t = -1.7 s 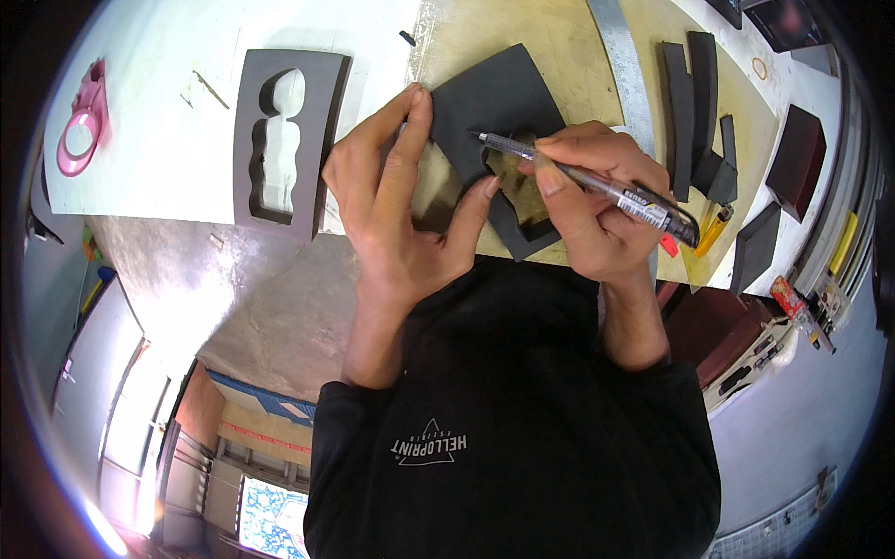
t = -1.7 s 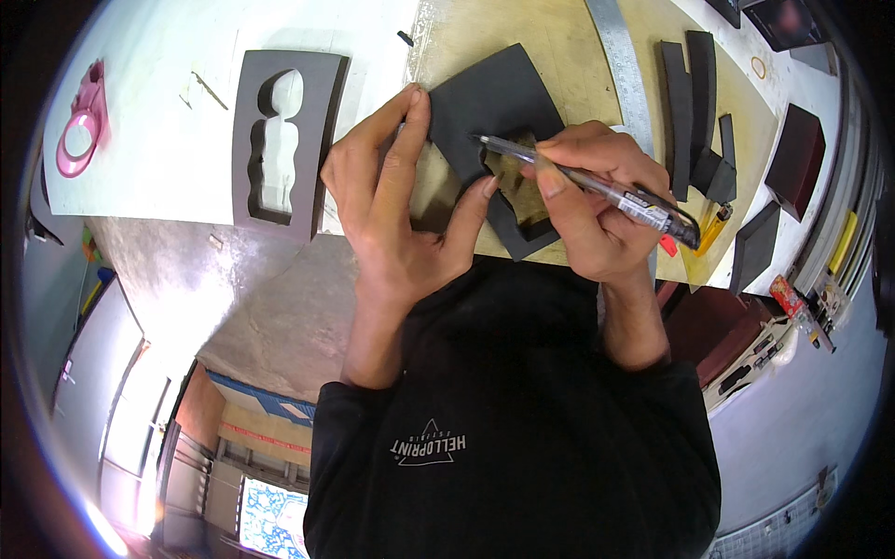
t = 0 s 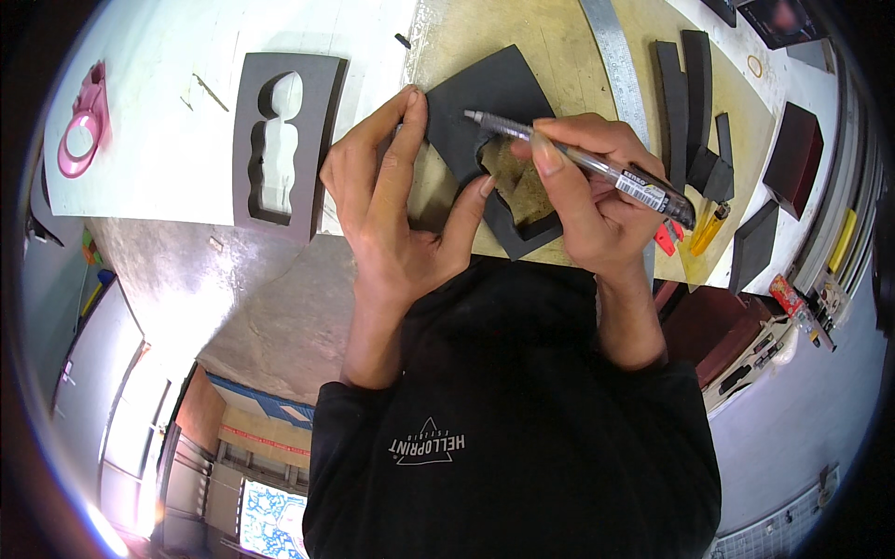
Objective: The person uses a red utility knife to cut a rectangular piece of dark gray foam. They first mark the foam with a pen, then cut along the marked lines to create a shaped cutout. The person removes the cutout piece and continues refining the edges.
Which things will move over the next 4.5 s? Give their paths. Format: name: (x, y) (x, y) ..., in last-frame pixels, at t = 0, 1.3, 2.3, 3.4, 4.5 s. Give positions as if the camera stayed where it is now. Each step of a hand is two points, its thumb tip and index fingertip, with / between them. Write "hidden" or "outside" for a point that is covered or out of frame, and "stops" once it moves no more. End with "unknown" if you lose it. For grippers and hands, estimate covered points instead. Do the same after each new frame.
clear ballpoint pen: (580, 161) (578, 160) (597, 159) (611, 176) (614, 179)
right hand: (529, 154)/(532, 127) (534, 151)/(542, 125) (548, 144)/(558, 123) (579, 160)/(587, 143) (579, 159)/(589, 139)

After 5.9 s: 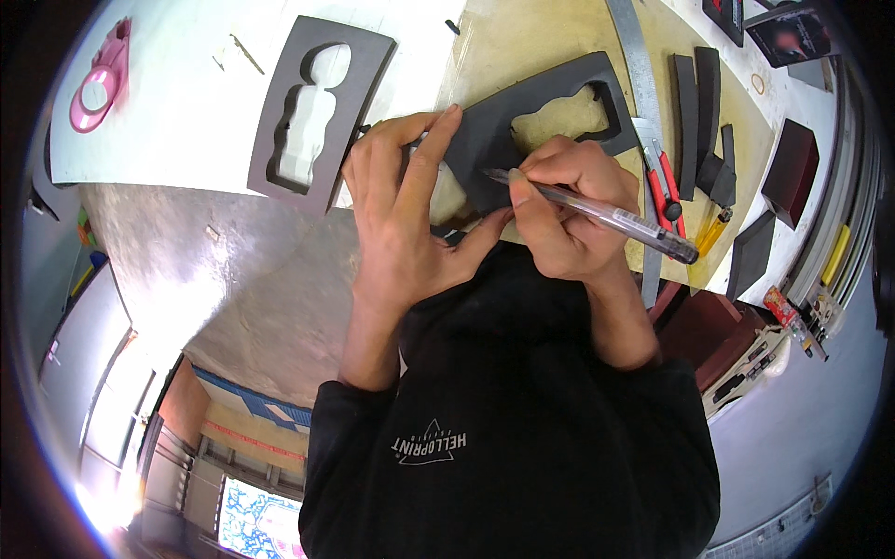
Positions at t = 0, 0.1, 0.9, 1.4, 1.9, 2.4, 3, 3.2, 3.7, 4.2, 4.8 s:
dark gray foam block with a wavy cutout: (538, 129) (536, 128) (536, 129) (535, 127) (537, 128) (538, 130) (519, 141) (495, 143) (435, 122) (473, 144) (491, 137)
clear ballpoint pen: (592, 210) (586, 204) (587, 190) (594, 193) (605, 184) (677, 229) (735, 199) (737, 132) (761, 191) stops
red utility knife: (660, 179) (660, 179) (660, 179) (660, 179) (660, 179) (660, 179) (660, 179) (660, 179) (680, 198) (673, 214) (699, 281)
left hand: (489, 209)/(459, 112) (488, 209)/(459, 112) (490, 209)/(457, 114) (488, 207)/(454, 111) (495, 206)/(456, 110) (494, 207)/(451, 110) (483, 218)/(439, 135) (452, 213)/(395, 167) (452, 221)/(409, 166) (482, 249)/(450, 197) (501, 239)/(464, 182)
right hand: (507, 185)/(528, 175) (499, 181)/(520, 172) (499, 170)/(521, 163) (510, 170)/(531, 158) (525, 159)/(547, 146) (635, 208)/(638, 217) (705, 181)/(709, 217) (703, 128)/(721, 174) (661, 204)/(682, 196) (646, 208)/(664, 197) (657, 257)/(672, 237)

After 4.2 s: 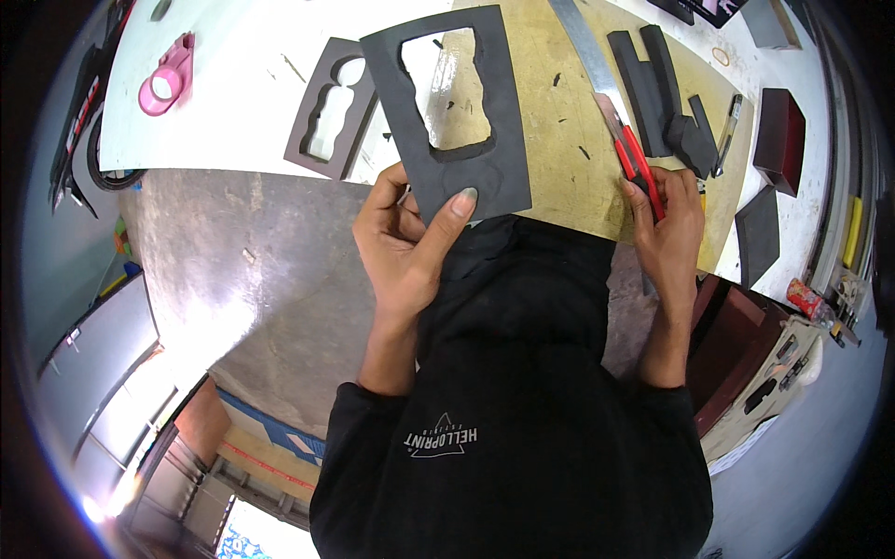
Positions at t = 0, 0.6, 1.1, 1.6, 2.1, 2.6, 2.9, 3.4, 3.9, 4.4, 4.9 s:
dark gray foam block with a wavy cutout: (450, 115) (465, 111) (463, 109) (471, 113) (483, 97) (483, 121) (480, 120) (482, 119) (497, 164) (497, 160) (476, 125)
red utility knife: (629, 154) (647, 180) (630, 186) (642, 190) (557, 215) (537, 205) (529, 203) (605, 256) (632, 230) (615, 225) (579, 235)
left hand: (463, 198)/(437, 159) (481, 192)/(449, 150) (485, 191)/(449, 156) (489, 177)/(455, 146) (491, 146)/(458, 126) (488, 149)/(461, 130) (485, 152)/(460, 131) (456, 165)/(448, 115) (449, 158)/(449, 132) (445, 154)/(445, 128) (458, 169)/(438, 159)
right hand: (630, 184)/(648, 173) (639, 214)/(653, 197) (650, 236)/(639, 208) (634, 237)/(624, 205) (550, 265)/(551, 227) (546, 244)/(536, 222) (538, 245)/(531, 219) (600, 306)/(585, 264) (637, 273)/(619, 232) (622, 265)/(609, 227) (583, 280)/(576, 240)

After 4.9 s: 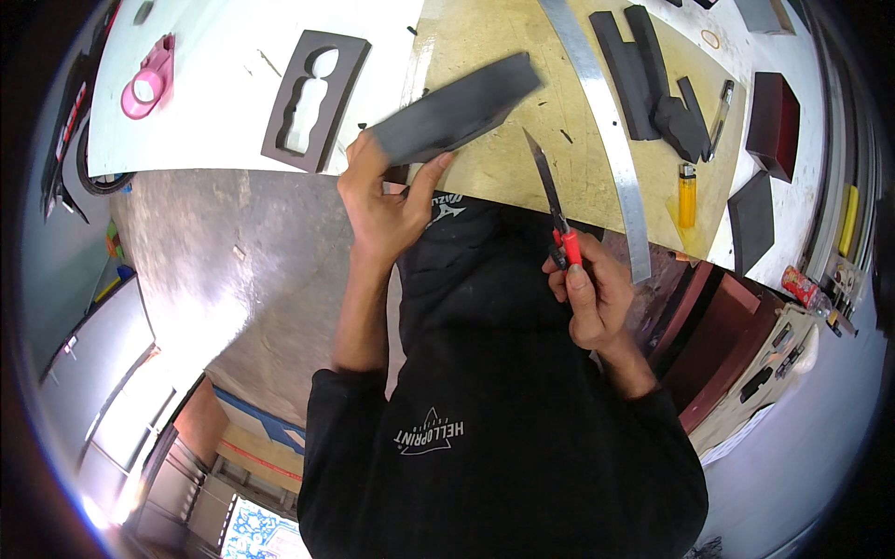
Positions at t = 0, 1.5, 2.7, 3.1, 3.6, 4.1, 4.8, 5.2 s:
dark gray foam block with a wavy cutout: (454, 110) (454, 72) (453, 79) (453, 91) (452, 104) (453, 109) stops
red utility knife: (559, 221) (496, 163) (497, 161) (497, 142) (505, 155) (503, 147) (515, 168) (524, 186)
left hand: (437, 156)/(416, 146) (457, 125)/(438, 109) (460, 123)/(441, 106) (456, 121)/(442, 104) (465, 117)/(440, 106) (463, 118)/(442, 106) stops
right hand: (568, 268)/(560, 227) (503, 213)/(498, 173) (506, 210)/(503, 170) (503, 190)/(497, 154) (510, 202)/(503, 166) (509, 190)/(502, 150) (500, 218)/(502, 196) (507, 225)/(518, 206)

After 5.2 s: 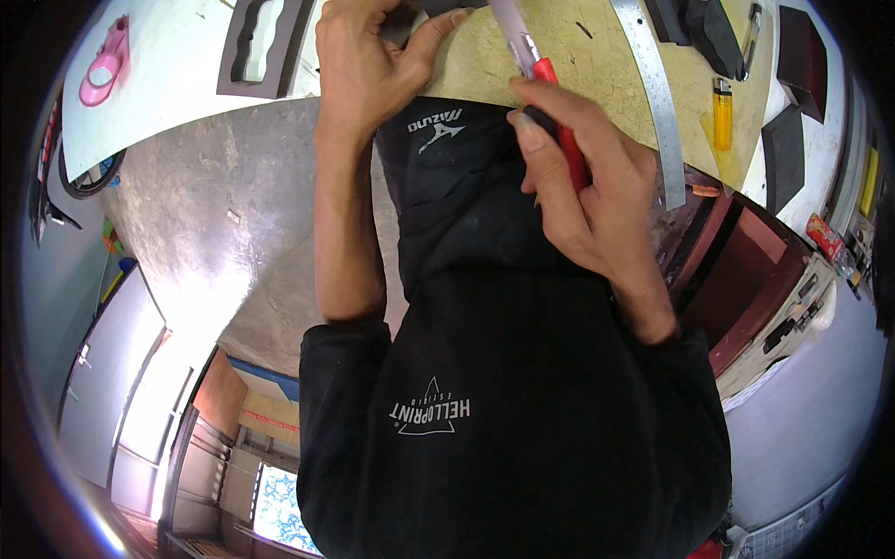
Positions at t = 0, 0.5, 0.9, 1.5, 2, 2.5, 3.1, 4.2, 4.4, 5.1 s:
dark gray foam block with a wavy cutout: (441, 6) outside outside outside outside outside outside outside outside outside
red utility knife: (541, 73) (540, 63) (510, 42) (514, 42) (503, 15) (506, 20) (517, 48) (556, 72) (557, 72) (533, 43)
left hand: (453, 16)/(429, 5) (455, 12)/(427, 7) (454, 11)/(420, 13) (451, 12)/(418, 13) (456, 10)/outside (456, 11)/(427, 3) (457, 10)/outside outside outside (450, 13)/(434, 2)
right hand: (522, 122)/(535, 97) (524, 107)/(538, 59) (508, 93)/(515, 37) (511, 90)/(518, 27) (504, 61)/(509, 13) (509, 71)/(509, 27) (515, 97)/(522, 37) (560, 125)/(562, 54) (563, 121)/(563, 53) (528, 93)/(532, 42)

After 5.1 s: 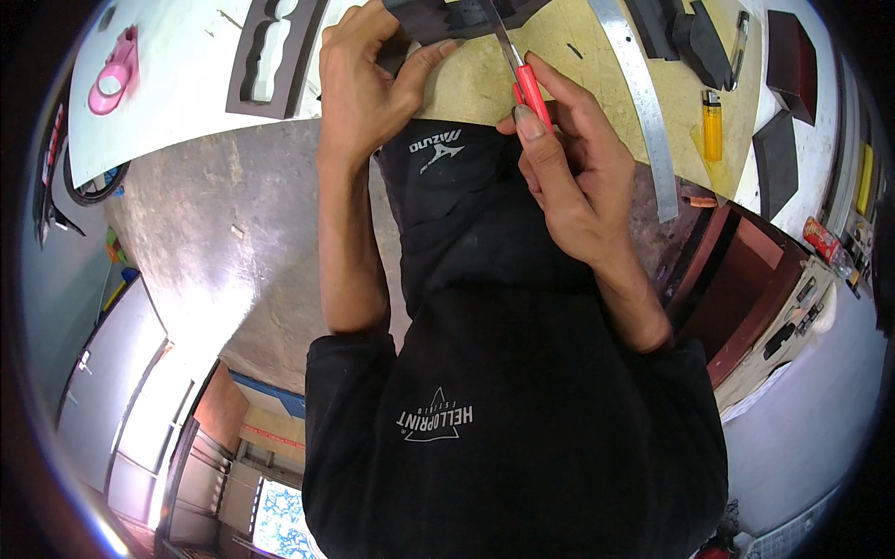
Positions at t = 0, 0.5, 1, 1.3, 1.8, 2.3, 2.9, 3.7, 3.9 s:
dark gray foam block with a wavy cutout: (461, 15) (460, 20) (457, 22) (452, 24) (455, 28) (456, 31) (441, 35) (443, 32) (451, 26)
red utility knife: (524, 73) (521, 71) (514, 70) (514, 66) (526, 88) (518, 66) (511, 51) (511, 47) (525, 112)
right hand: (520, 122)/(523, 71) (515, 119)/(522, 69) (510, 120)/(520, 67) (509, 118)/(518, 71) (517, 136)/(525, 90) (513, 114)/(520, 70) (505, 91)/(510, 43) (509, 93)/(513, 45) (526, 159)/(527, 107)

